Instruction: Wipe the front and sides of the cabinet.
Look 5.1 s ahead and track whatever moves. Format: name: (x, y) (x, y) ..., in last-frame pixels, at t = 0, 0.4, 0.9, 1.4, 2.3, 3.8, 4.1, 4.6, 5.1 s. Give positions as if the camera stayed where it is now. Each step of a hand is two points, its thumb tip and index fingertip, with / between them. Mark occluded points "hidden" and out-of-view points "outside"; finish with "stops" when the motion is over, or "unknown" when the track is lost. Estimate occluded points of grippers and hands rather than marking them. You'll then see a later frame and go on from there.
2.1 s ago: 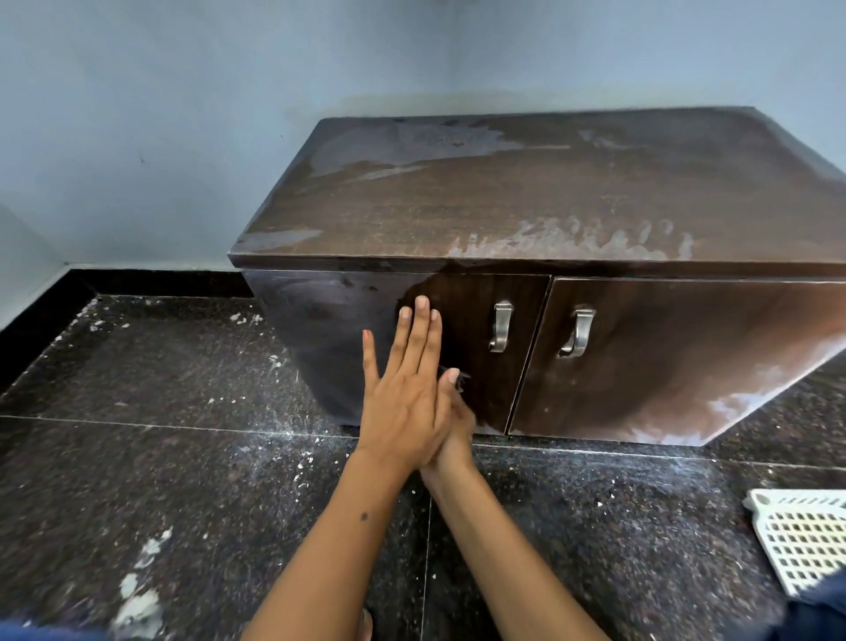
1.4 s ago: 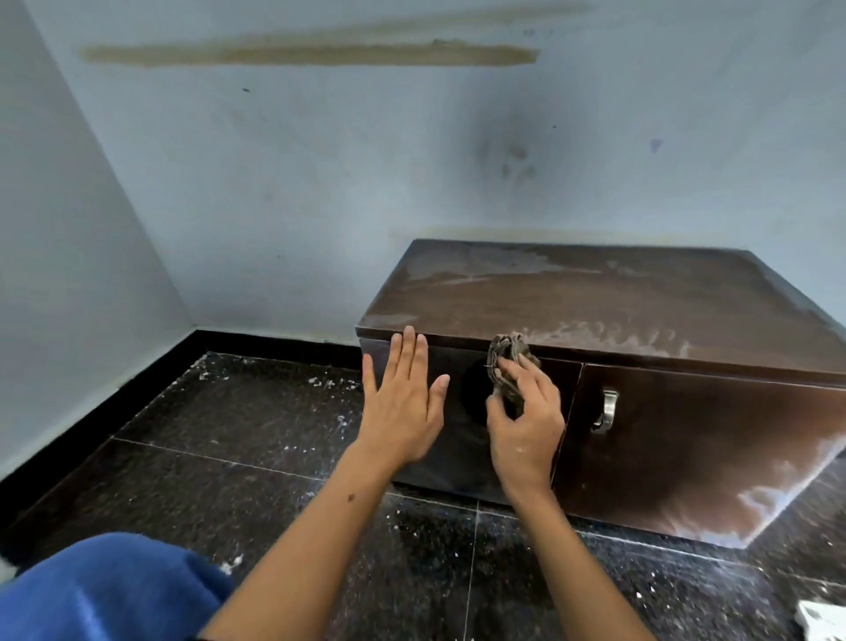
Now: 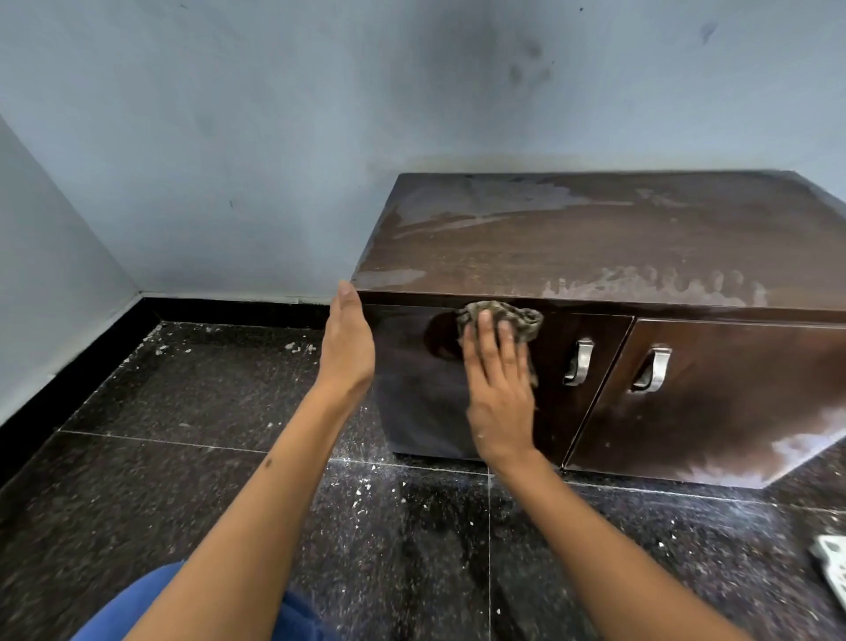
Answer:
dark checkered cloth: (502, 324) (512, 328) (396, 324) (421, 319) (438, 370) (436, 400) (416, 384) (429, 370) (454, 415)
left hand: (345, 277)/(348, 279) (322, 279)/(341, 284) (316, 288)/(360, 289) (291, 269)/(320, 281) (395, 323)/(369, 269) (368, 337)/(344, 277) (371, 336)/(345, 278) (381, 333)/(346, 276) (380, 332)/(345, 277)
right hand: (493, 369)/(476, 316) (509, 374)/(492, 323) (386, 361)/(362, 325) (411, 354)/(389, 312) (421, 404)/(393, 375) (441, 433)/(412, 406) (395, 420)/(373, 392) (419, 405)/(397, 373) (461, 452)/(429, 422)

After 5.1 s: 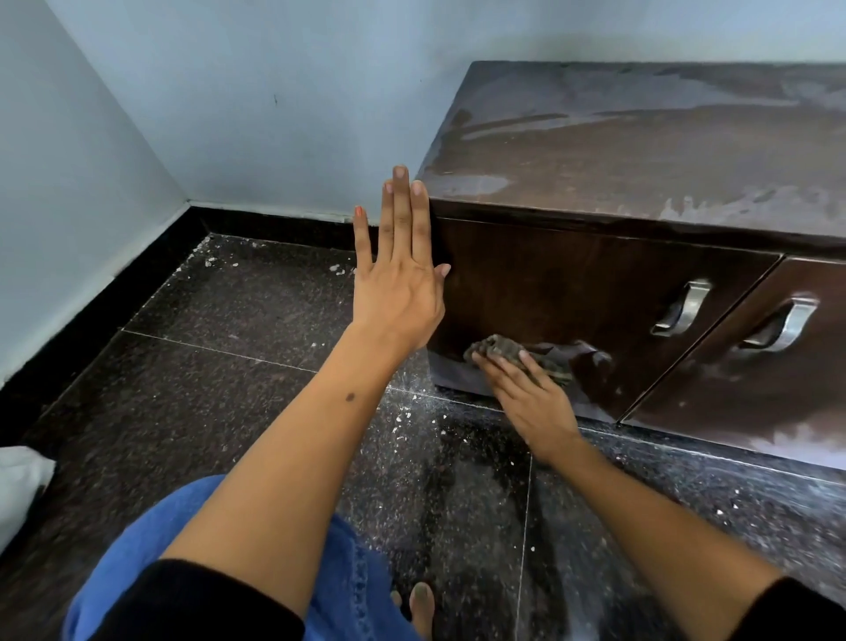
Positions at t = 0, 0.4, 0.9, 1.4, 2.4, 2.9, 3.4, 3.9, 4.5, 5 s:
dark checkered cloth: (509, 354) (483, 335) (472, 342) (465, 351) (455, 375) (543, 325) (584, 386) (594, 347) (538, 366) (630, 415)
left hand: (442, 253)/(407, 180) (449, 251)/(407, 181) (444, 255)/(406, 180) (446, 257)/(406, 184) (460, 255)/(406, 185) (506, 306)/(509, 230) (498, 328)/(505, 262) (527, 327)/(548, 262) (533, 325)/(546, 262) (538, 325)/(542, 262)
right hand: (512, 393)/(481, 360) (483, 375)/(457, 345) (446, 380)/(423, 348) (454, 389)/(432, 356) (461, 413)/(434, 393) (537, 355)/(503, 330) (591, 419)/(553, 388) (584, 375)/(561, 345) (531, 398)/(498, 376) (647, 459)/(603, 421)

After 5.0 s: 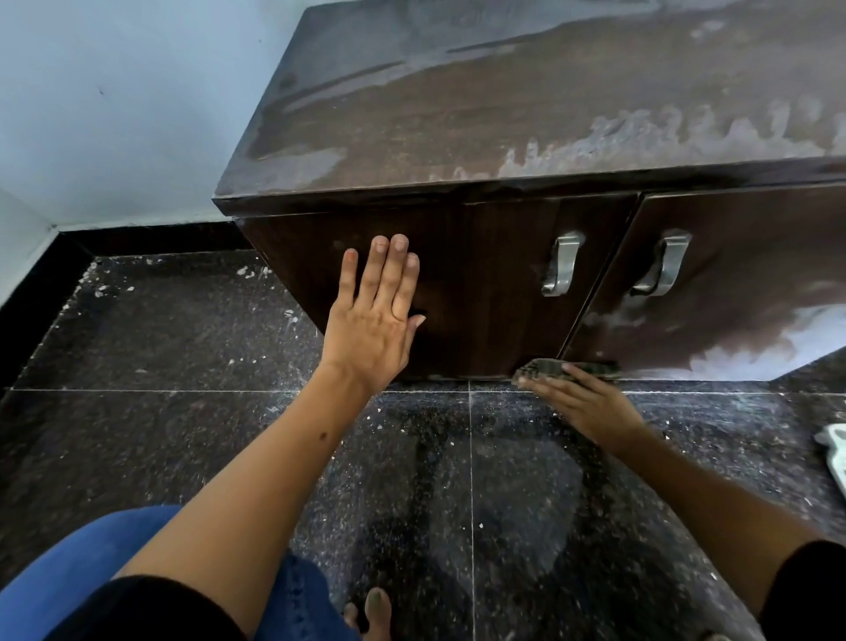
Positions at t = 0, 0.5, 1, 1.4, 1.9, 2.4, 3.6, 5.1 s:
dark checkered cloth: (558, 371) (466, 370) (558, 377) (454, 350) (697, 317) (601, 313) (658, 439) outside
left hand: (424, 311)/(401, 245) (419, 316)/(400, 245) (421, 312)/(394, 244) (416, 319)/(401, 242) (457, 318)/(434, 239) (494, 306)/(512, 227) (513, 316)/(512, 229) (640, 307)/(687, 218)
right hand: (581, 411)/(532, 383) (486, 405)/(440, 393) (557, 414)/(516, 390) (462, 392)/(421, 373) (700, 351)/(677, 308) (531, 345)/(615, 312) (691, 411)/(699, 402) outside

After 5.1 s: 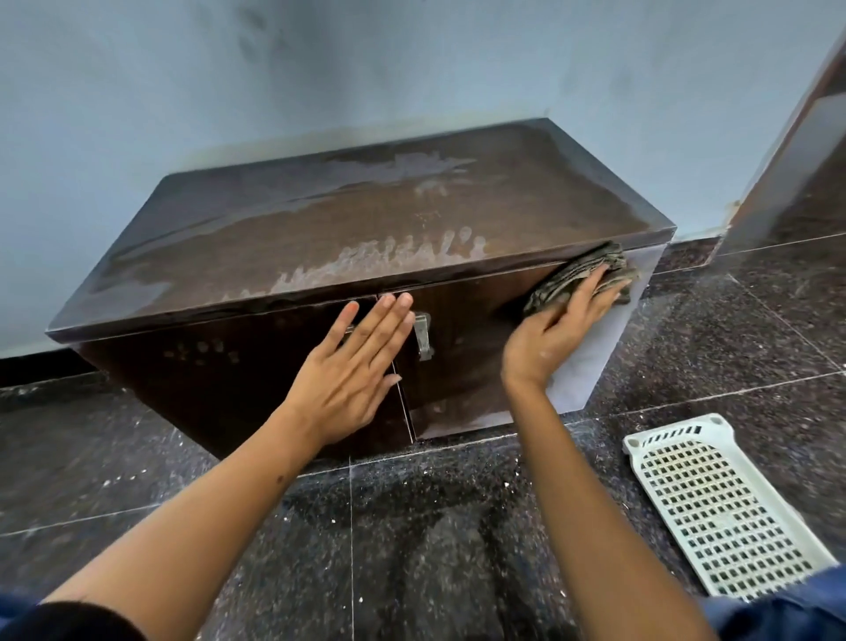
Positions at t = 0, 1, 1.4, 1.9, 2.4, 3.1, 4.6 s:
dark checkered cloth: (579, 278) (502, 301) (611, 329) (576, 317) (575, 318) (606, 295) (515, 386)
left hand: (401, 368)/(407, 305) (415, 362)/(422, 301) (414, 364)/(420, 302) stops
right hand: (556, 298)/(595, 266) (466, 313)/(517, 290) (600, 320)/(634, 319) (563, 317)/(597, 315) (561, 308)/(590, 312) (578, 296)/(614, 292) (488, 393)/(520, 389)

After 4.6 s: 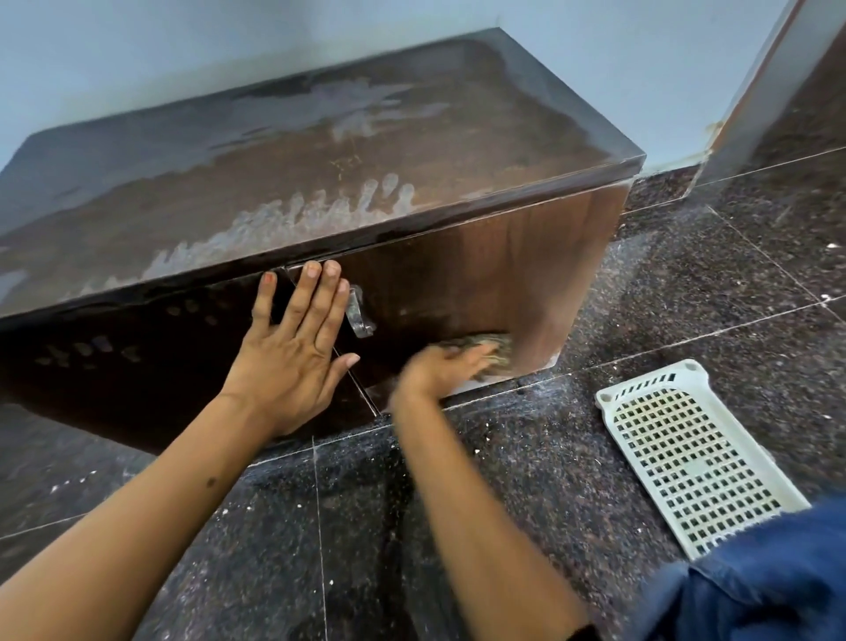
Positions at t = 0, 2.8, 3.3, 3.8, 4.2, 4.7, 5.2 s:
dark checkered cloth: (476, 353) hidden hidden (369, 418) (343, 364) (444, 362) (453, 307)
left hand: (357, 347)/(341, 271) (358, 350)/(343, 274) (334, 348)/(336, 279) (300, 361)/(303, 296) (283, 358)/(292, 297) (258, 356)/(244, 291) (260, 358)/(244, 291)

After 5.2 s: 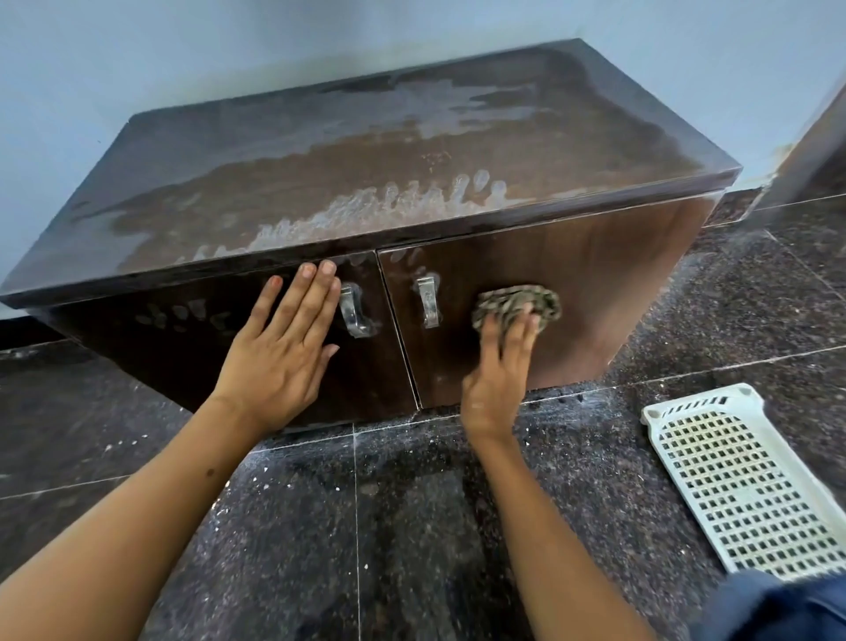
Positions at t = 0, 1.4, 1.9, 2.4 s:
dark checkered cloth: (517, 307) (592, 330) (537, 365) (695, 403)
left hand: (335, 337)/(330, 272) (352, 351)/(329, 279) (498, 390)/(460, 360) (674, 394)/(676, 400)
right hand: (497, 368)/(503, 302) (556, 354)/(611, 319) (560, 352)/(535, 347) (701, 375)/(694, 373)

